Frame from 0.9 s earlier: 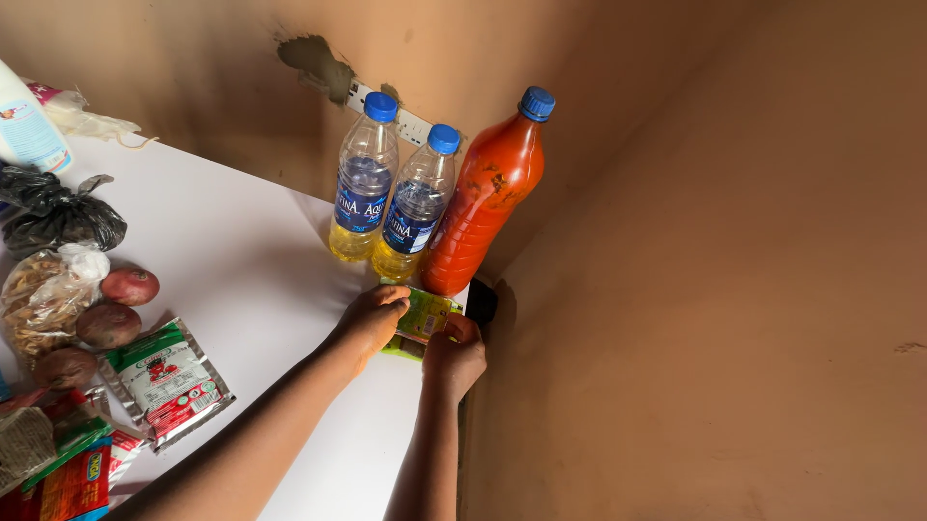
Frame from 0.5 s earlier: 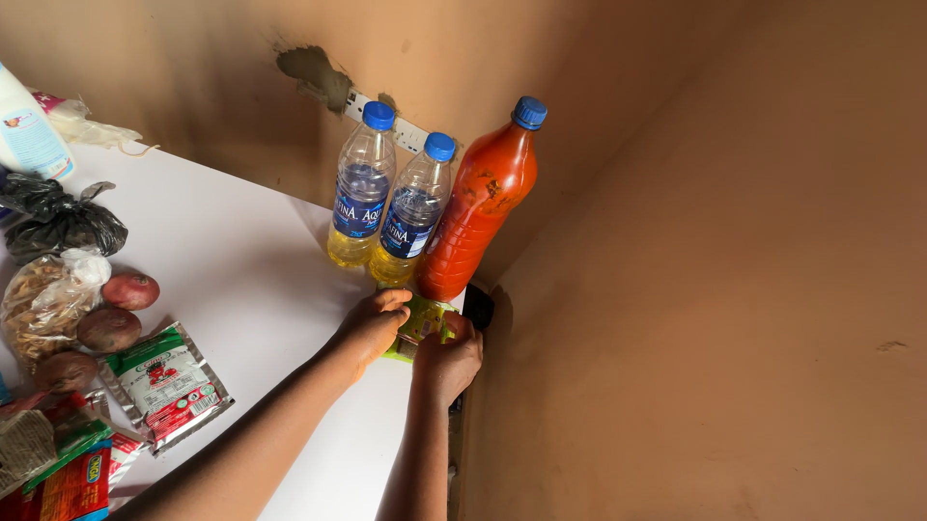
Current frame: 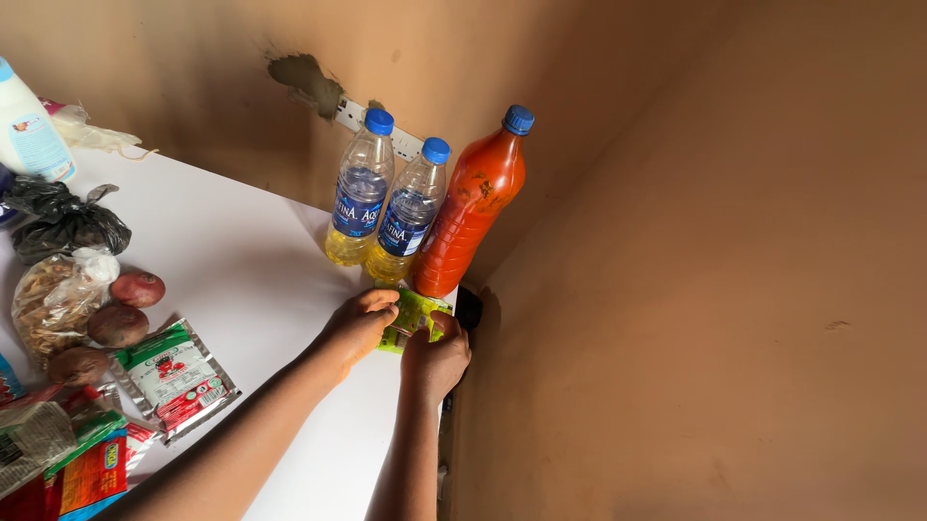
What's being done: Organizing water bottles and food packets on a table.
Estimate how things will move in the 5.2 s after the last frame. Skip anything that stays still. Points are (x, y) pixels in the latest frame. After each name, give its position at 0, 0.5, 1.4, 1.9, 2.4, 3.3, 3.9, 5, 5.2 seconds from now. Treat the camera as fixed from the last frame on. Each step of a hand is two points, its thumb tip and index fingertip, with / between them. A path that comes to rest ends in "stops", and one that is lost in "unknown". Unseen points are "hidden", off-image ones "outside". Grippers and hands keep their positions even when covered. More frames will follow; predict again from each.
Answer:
small sachet with red and green edges: (84, 421) (84, 421) hidden hidden hidden (98, 428) (151, 392) (212, 366) (254, 350)
left hand: (393, 309)/(396, 295) (350, 300)/(357, 289) (146, 340)/(177, 328) (4, 392)/(42, 387) outside (145, 388)/(162, 381) (202, 360)/(212, 364) (228, 350)/(237, 340) (263, 337)/(271, 333)
right hand: (427, 330)/(435, 316) (387, 322)/(398, 300) (167, 412)/(202, 383) (33, 462)/(81, 422) outside/(31, 486) (139, 421)/(179, 408) (131, 401)/(174, 386) (208, 376)/(239, 371) (255, 362)/(284, 356)

